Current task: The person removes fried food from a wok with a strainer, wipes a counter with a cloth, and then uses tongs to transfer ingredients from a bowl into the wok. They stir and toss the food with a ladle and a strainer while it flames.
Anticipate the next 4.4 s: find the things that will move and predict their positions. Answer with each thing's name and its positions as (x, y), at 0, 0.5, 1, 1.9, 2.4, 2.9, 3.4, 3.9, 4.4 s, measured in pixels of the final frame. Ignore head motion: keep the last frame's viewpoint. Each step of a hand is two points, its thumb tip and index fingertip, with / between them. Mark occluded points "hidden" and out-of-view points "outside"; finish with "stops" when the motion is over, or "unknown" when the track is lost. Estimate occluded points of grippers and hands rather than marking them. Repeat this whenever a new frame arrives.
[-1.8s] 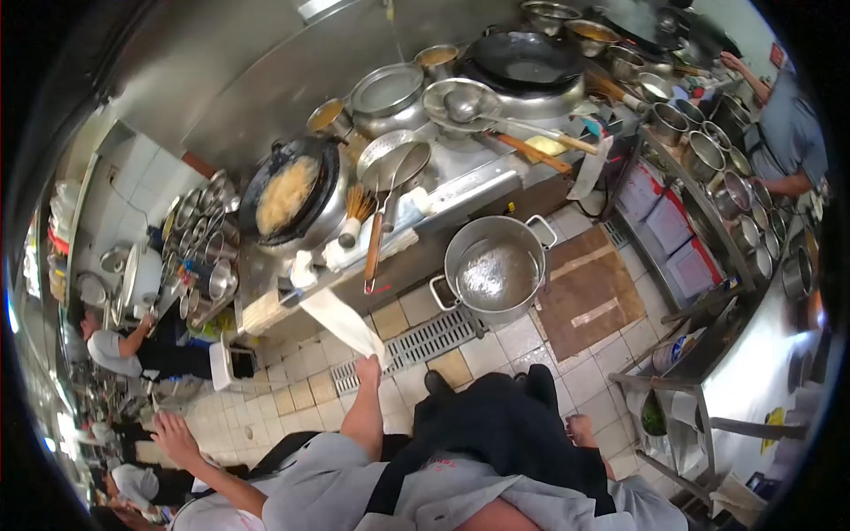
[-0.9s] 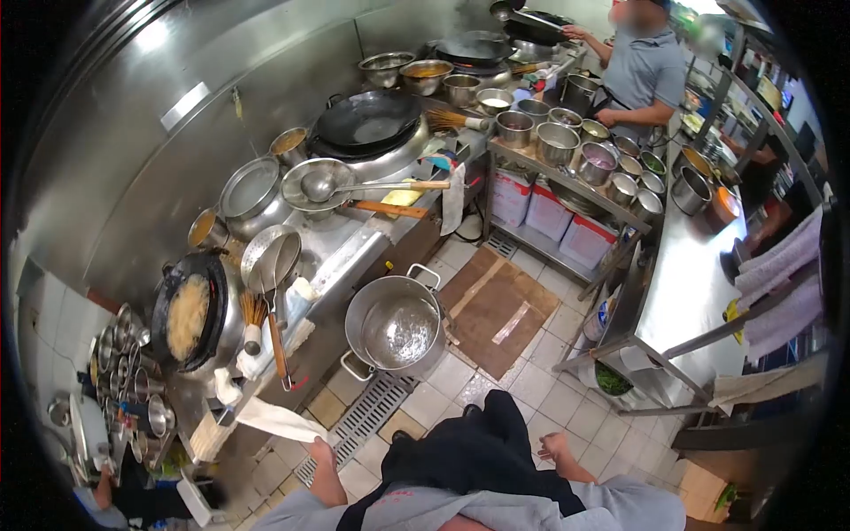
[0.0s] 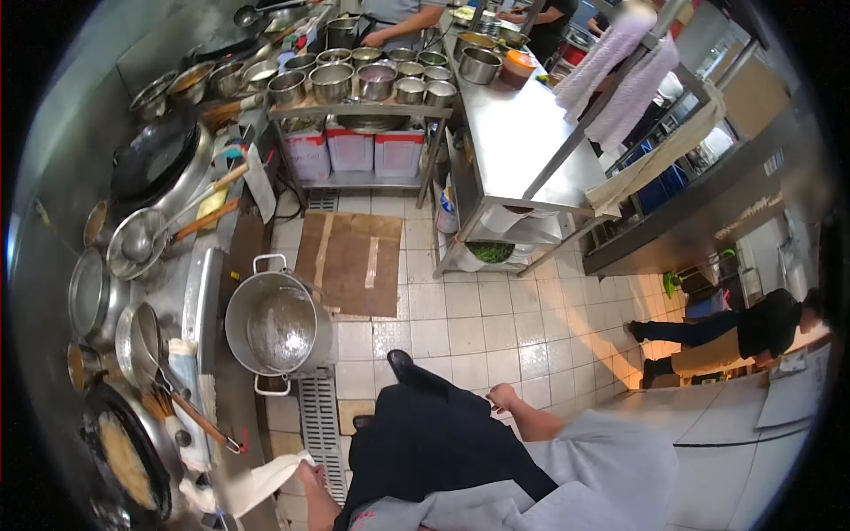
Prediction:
white cloth: (266, 481) (267, 482) (262, 486) (266, 477) (270, 497) (267, 514) (264, 514) (264, 510) (269, 507)
left hand: (304, 461)/(308, 467) (298, 471)/(304, 473) (294, 467)/(301, 468) (299, 463)/(303, 462) (331, 497)/(338, 500) outside outside (325, 529)/outside (331, 520)/(336, 523)
right hand: (487, 395)/(488, 400) (463, 371)/(467, 369) (482, 359)/(482, 360) (477, 347)/(478, 346) (419, 346)/(423, 348) (258, 462)/(248, 455) (256, 449)/(246, 439) (256, 449)/(241, 440) (261, 444)/(245, 437)

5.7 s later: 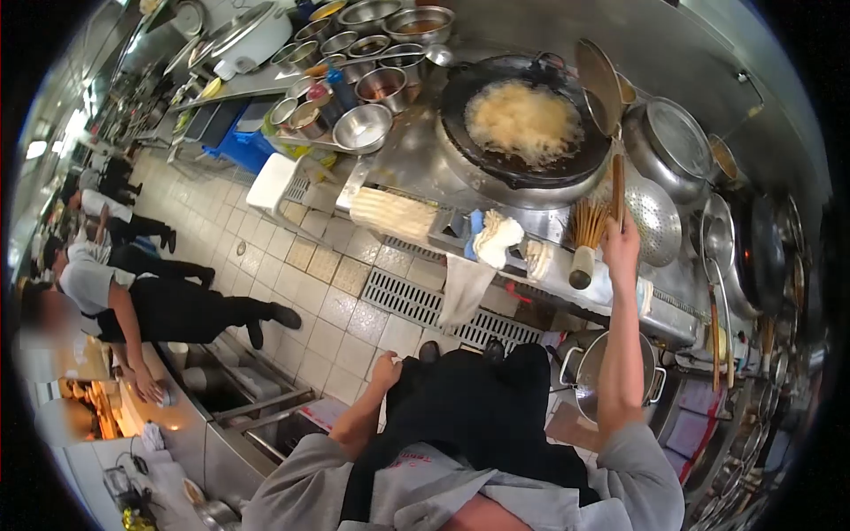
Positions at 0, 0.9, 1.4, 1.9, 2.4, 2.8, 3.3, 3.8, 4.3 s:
mesh strainer with wooden handle: (598, 88) (532, 106) (509, 101) (499, 76) (512, 84) (532, 94) (529, 105) (600, 95) (532, 117)
first batch of fried pieces: (522, 121) (498, 126) (502, 127) (502, 124) (499, 124) (505, 120) (485, 129) (513, 126) (487, 120)
left hand: (399, 362)/(394, 354) (382, 365)/(381, 359) (385, 380)/(381, 377) (386, 378)/(385, 376) (380, 405)/(378, 404) (345, 411)/(342, 408) (366, 451)/(363, 447) (363, 417)/(361, 412) (367, 396)/(364, 388)
right hand: (612, 218)/(614, 207) (567, 254)/(566, 236) (549, 219)/(553, 204) (544, 182)/(551, 172) (558, 205)/(567, 192) (569, 192)/(576, 177) (548, 212)/(547, 203) (603, 201)/(602, 195) (559, 194)/(558, 212)

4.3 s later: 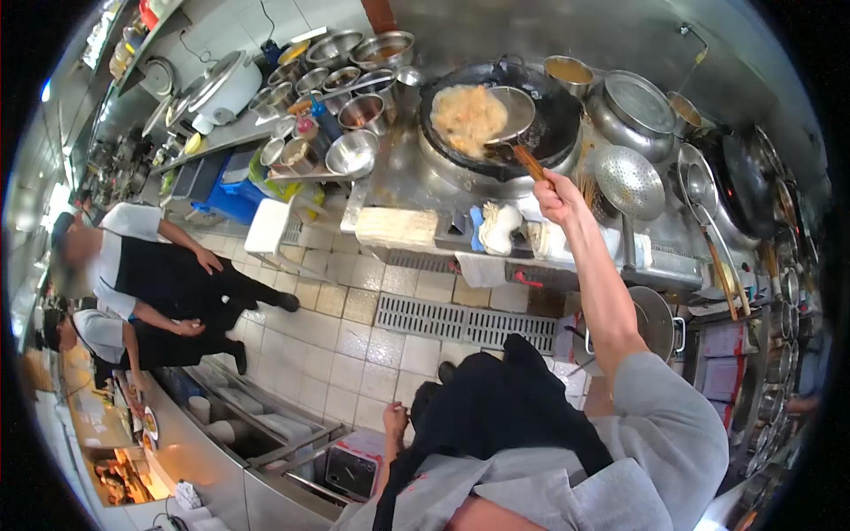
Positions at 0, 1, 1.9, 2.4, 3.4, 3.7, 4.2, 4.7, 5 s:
mesh strainer with wooden handle: (505, 114) (512, 84) (584, 80) (515, 105) (538, 108) (508, 102) (560, 86) (607, 82) (505, 103)
first batch of fried pieces: (469, 119) (515, 118) (520, 116) (488, 111) (499, 123) (478, 117) (517, 120) stops
left hand: (404, 408)/(400, 402) (422, 375)/(418, 370) (415, 380)/(412, 375) (422, 372)/(416, 370) (423, 380)/(420, 378) (424, 381)/(420, 377) (423, 380)/(421, 377) (425, 382)/(421, 377) (421, 391)/(418, 389)
right hand: (546, 170)/(548, 185) (572, 189)/(571, 173) (611, 183)/(608, 172) (545, 169)/(546, 184) (567, 181)/(563, 192) (554, 173)/(552, 187) (609, 196)/(602, 185) (625, 193)/(634, 177) (573, 210)/(573, 195)

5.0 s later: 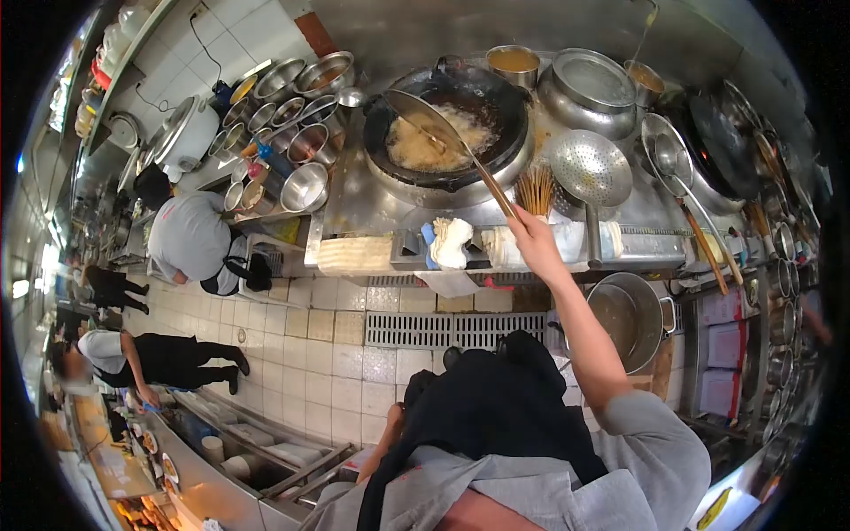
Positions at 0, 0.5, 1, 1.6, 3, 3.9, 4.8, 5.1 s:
mesh strainer with wooden handle: (424, 119) (425, 98) (417, 120) (448, 114) (456, 105) (437, 119) (394, 122) (403, 119)
first batch of fried pieces: (432, 139) (427, 133) hidden hidden (430, 136) (404, 138) (402, 144) (419, 138)
right hand: (513, 219)/(514, 201) (496, 190)/(500, 176) (470, 183)/(469, 171) (517, 216)/(515, 205) (519, 210)/(514, 200) (489, 179)/(485, 189) (485, 230)/(482, 209) (472, 208)/(473, 191)

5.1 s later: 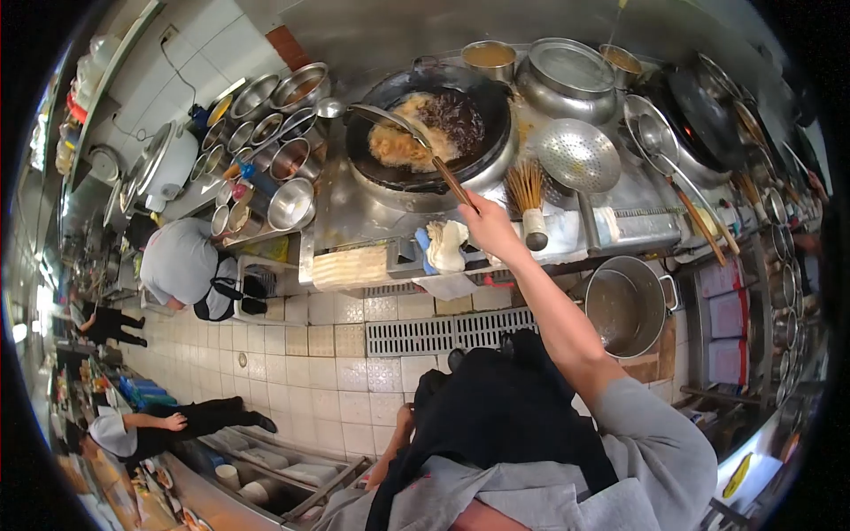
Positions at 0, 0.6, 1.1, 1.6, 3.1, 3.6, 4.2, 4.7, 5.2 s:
mesh strainer with wooden handle: (388, 123) (407, 93) (447, 98) (450, 117) (463, 121) (590, 117) (566, 83) (434, 119) (409, 123)
first batch of fried pieces: (406, 142) (419, 138) (419, 138) (411, 137) (448, 119) (572, 109) (580, 162) stops
second batch of fried pieces: hidden hidden hidden hidden (427, 133) (427, 133) (427, 133) (397, 137) (394, 121)
right hand: (468, 209)/(466, 190) (481, 159)/(480, 141) (539, 169)/(540, 149) (492, 186)/(487, 192) (527, 199)/(528, 210) (629, 252)/(626, 254) (610, 234)/(611, 212) (489, 176)/(490, 182) (450, 169)/(455, 181)

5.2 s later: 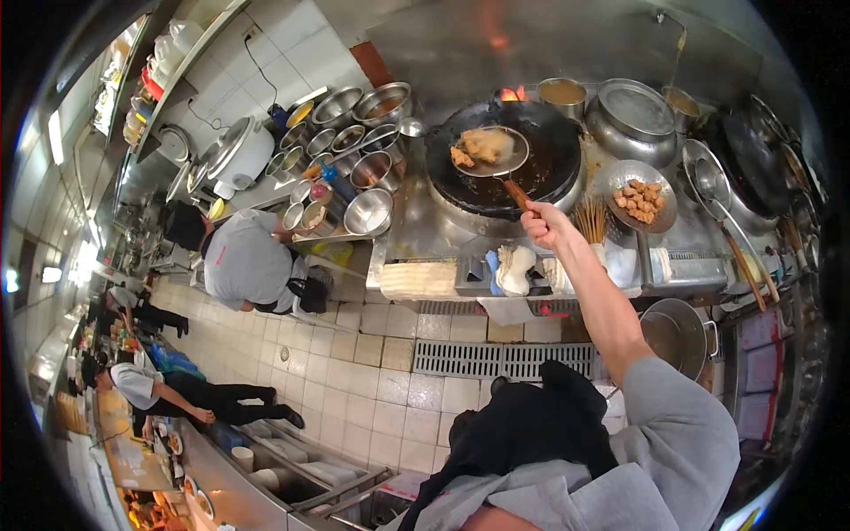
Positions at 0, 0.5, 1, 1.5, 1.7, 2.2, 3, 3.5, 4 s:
mesh strainer with wooden handle: (490, 151) (543, 141) (673, 171) (645, 199) (642, 199) (633, 213) stops
metal tongs: hidden hidden hidden hidden hidden hidden (566, 346) (439, 448) (405, 460)
second batch of fried pieces: (482, 147) (534, 132) (652, 185) (641, 200) (641, 200) hidden hidden hidden hidden
left hand: (453, 437)/(451, 433) (454, 429)/(453, 425) (461, 417)/(461, 412) (469, 422)/(470, 417) (471, 440)/(469, 435) (468, 489)/(464, 483) outside outside outside
right hand: (527, 197)/(531, 208) (606, 234)/(606, 241) (683, 303)/(696, 280) (640, 313)/(657, 299) (648, 315)/(649, 308) (614, 380)/(621, 365) (607, 366)/(608, 354) (468, 450)/(457, 453) (438, 477)/(444, 468)

